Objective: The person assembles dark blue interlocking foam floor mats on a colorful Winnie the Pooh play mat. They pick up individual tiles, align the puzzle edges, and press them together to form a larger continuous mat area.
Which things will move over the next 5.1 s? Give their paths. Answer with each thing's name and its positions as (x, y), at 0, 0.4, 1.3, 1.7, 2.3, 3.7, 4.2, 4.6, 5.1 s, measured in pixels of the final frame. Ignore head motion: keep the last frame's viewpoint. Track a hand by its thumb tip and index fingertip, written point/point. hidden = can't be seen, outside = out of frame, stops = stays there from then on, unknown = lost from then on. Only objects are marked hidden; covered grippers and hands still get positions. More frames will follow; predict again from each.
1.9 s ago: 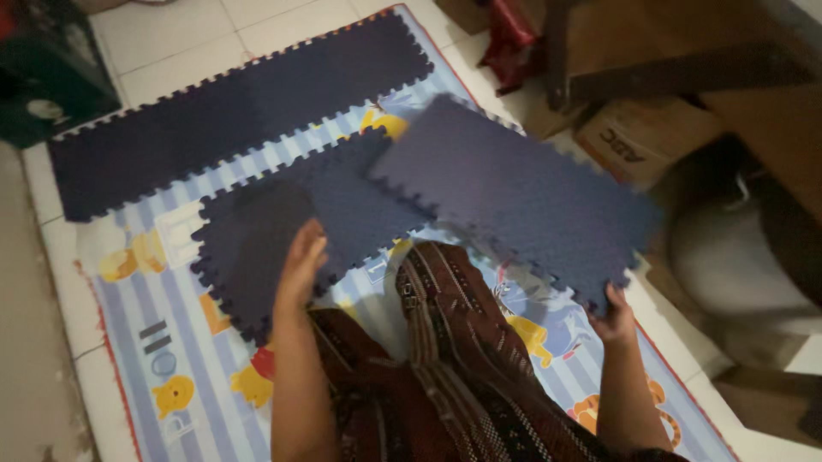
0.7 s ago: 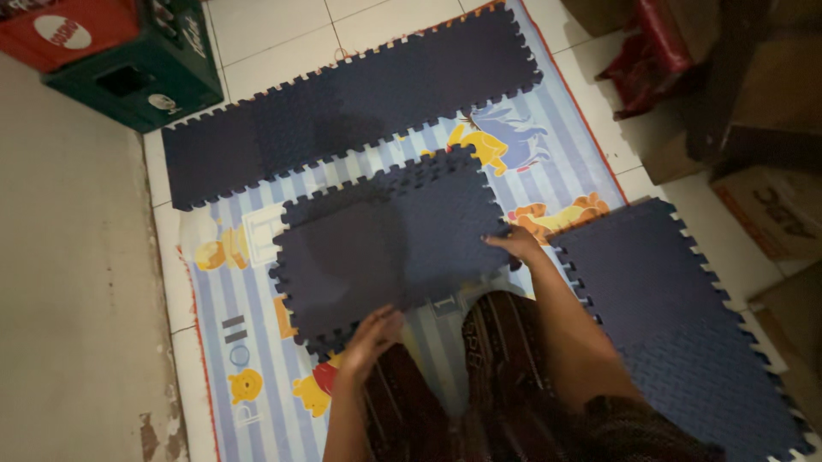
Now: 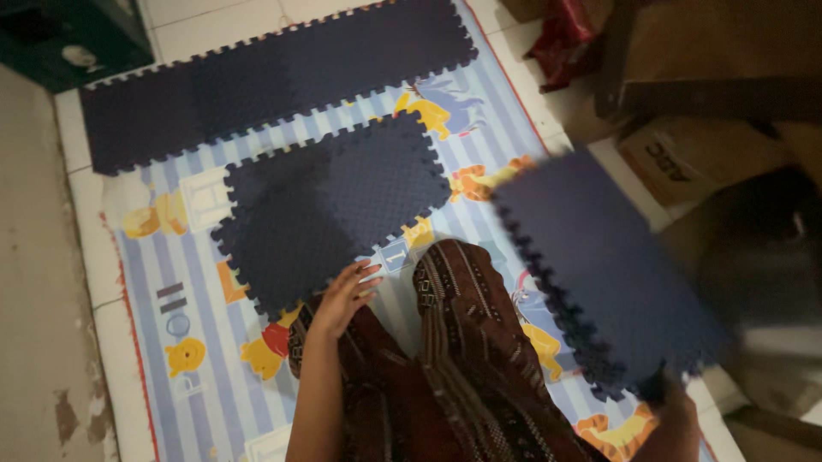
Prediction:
dark blue two-tile foam mat, half smooth: (610, 276) (629, 223) (629, 223) (629, 223) (629, 223) (629, 223) (629, 223) (629, 223) hidden
dark blue two-tile textured foam mat: (334, 221) (334, 221) (359, 179) (492, 34) (480, 86) stops
dark blue two-tile textured foam mat: (327, 151) (327, 151) (327, 151) (325, 174) (256, 176) (205, 133) (210, 189) stops
left hand: (358, 273)/(368, 263) (349, 274)/(358, 263) (376, 248)/(389, 250) (324, 219)/(333, 223) (245, 242)/(240, 235) (126, 224)/(162, 199) (177, 261)/(182, 255) (181, 258)/(175, 261) (245, 252)/(201, 289)
right hand: (657, 335)/(656, 328) (531, 239)/(544, 225) (478, 165)/(485, 162) (559, 139)/(551, 135) (403, 176)/(410, 172) (320, 99)/(332, 110) (311, 157)/(320, 142) (308, 161)/(316, 141) (285, 138)/(271, 119)

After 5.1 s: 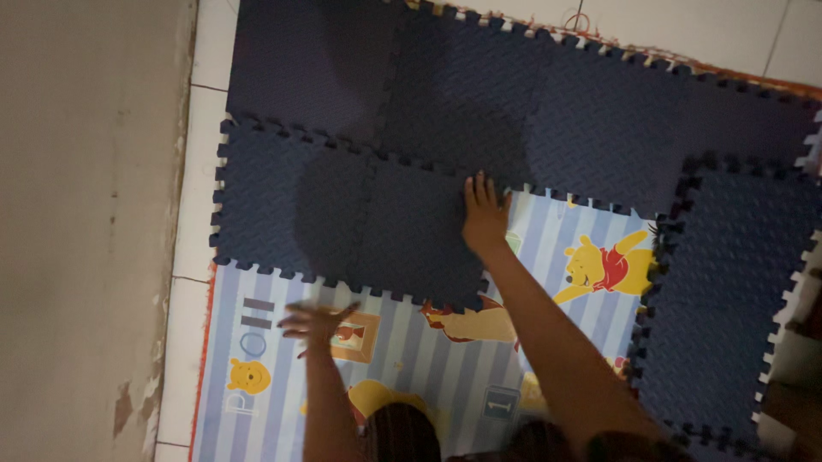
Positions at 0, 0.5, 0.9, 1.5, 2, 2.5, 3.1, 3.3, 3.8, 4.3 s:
left hand: (350, 300)/(288, 309) (362, 300)/(292, 313) (363, 299)/(293, 313) (362, 296)/(293, 310) (367, 304)/(297, 315) (367, 304)/(298, 318) (363, 301)/(297, 314) (350, 302)/(292, 314) (444, 266)/(375, 253) (435, 274)/(365, 255)
right hand: (471, 213)/(470, 176) (408, 196)/(405, 166) (359, 180)/(345, 150) (305, 145)/(278, 117) (283, 169)/(293, 164) (280, 148)/(255, 109) (368, 139)/(411, 87) (364, 145)/(406, 92) (364, 146)/(405, 91) (520, 190)/(544, 154)

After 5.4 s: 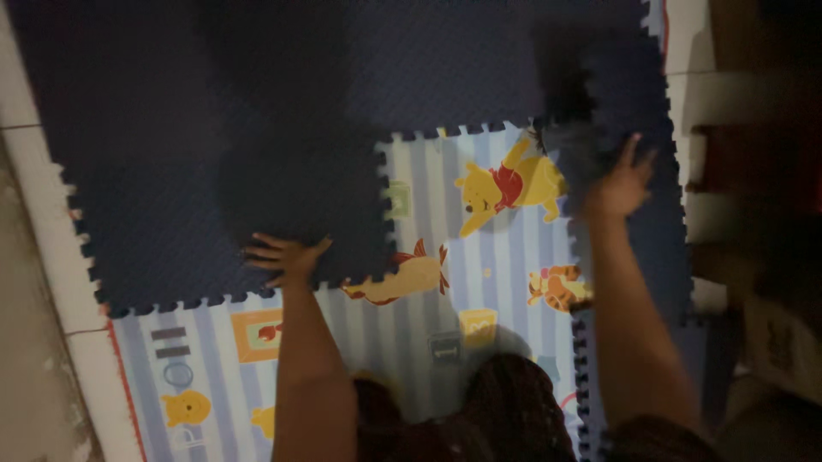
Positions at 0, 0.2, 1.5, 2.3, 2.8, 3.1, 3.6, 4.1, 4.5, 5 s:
dark blue two-tile textured foam mat: (629, 180) (610, 166) (524, 191) (515, 186) (513, 183) (513, 185) (506, 197) (514, 189) stops
left hand: (328, 240)/(249, 239) (331, 232)/(274, 231) (390, 207)/(313, 206) (378, 214)/(303, 214) (378, 213)/(303, 213) (379, 212)/(303, 212) (380, 212)/(304, 211) (381, 212)/(304, 214) (384, 214)/(307, 212) (388, 210)/(313, 212)
right hand: (587, 166)/(641, 130) (579, 232)/(575, 197) (495, 263)/(465, 244) (577, 145)/(590, 115) (579, 135)/(593, 106) (573, 136)/(589, 107) (608, 135)/(628, 104) (561, 149)/(572, 122) (510, 160)/(519, 127) (449, 173)/(444, 133)

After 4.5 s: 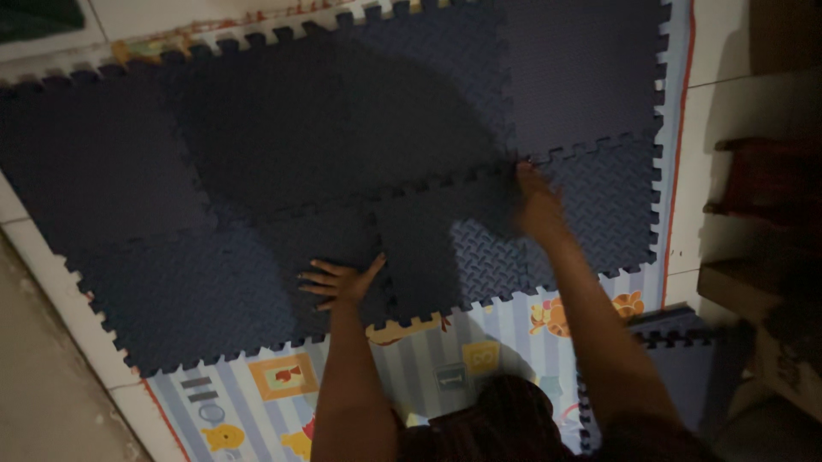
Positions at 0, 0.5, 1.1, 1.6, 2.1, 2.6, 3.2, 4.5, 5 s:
right hand: (511, 204)/(521, 168) (444, 231)/(437, 192) (399, 256)/(379, 228) (414, 329)/(400, 298) (423, 317)/(415, 281) (518, 191)/(536, 159) (463, 287)/(523, 243) (521, 275)/(577, 240) (494, 281)/(535, 233)

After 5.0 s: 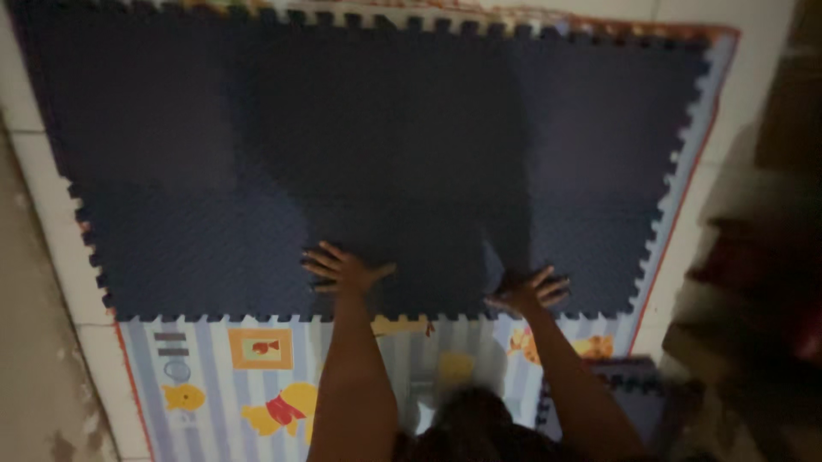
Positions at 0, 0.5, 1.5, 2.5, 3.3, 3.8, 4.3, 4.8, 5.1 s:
dark blue two-tile foam mat, half smooth: (632, 417) (632, 417) (632, 417) outside outside outside (254, 420) (253, 455) outside
left hand: (393, 273)/(316, 252) (391, 281)/(314, 258) outside/(351, 456) outside outside (271, 460)/(269, 439) (274, 422)/(264, 405) (277, 441)/(266, 424) outside/(262, 451)
right hand: (484, 308)/(529, 270) (483, 310)/(553, 280) outside outside outside/(403, 426) (380, 435)/(402, 407) (376, 405)/(399, 378) (366, 452)/(376, 412) outside/(392, 445)

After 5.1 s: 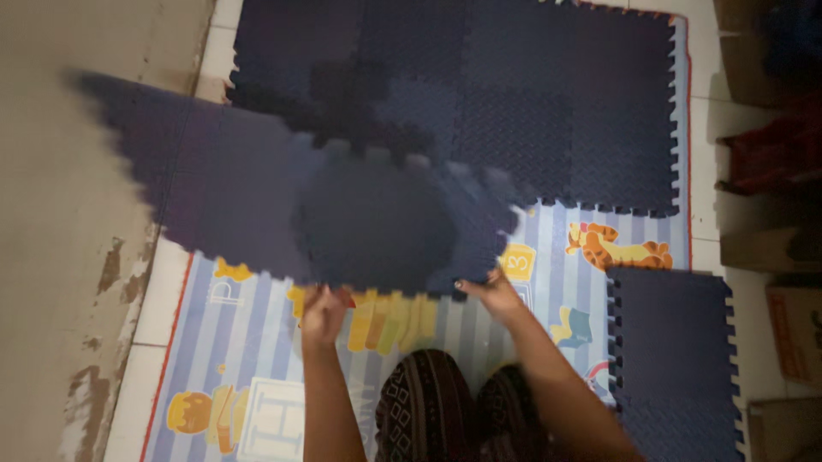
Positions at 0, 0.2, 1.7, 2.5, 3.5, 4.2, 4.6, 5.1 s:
dark blue two-tile foam mat, half smooth: (302, 212) (312, 286) (322, 228) (323, 228) (319, 237) stops
left hand: (327, 286)/(323, 273) (283, 306)/(293, 287) (276, 283)/(251, 288) (300, 327)/(227, 333) (302, 327)/(230, 337) (304, 325)/(234, 332) (303, 332)/(236, 337) (288, 323)/(219, 334)
right hand: (455, 283)/(462, 261) (493, 258)/(493, 243) (436, 252)/(461, 226) (385, 195)/(382, 173) (268, 170)/(260, 152) (242, 166)/(241, 150) (324, 178)/(319, 148) (488, 269)/(488, 239)

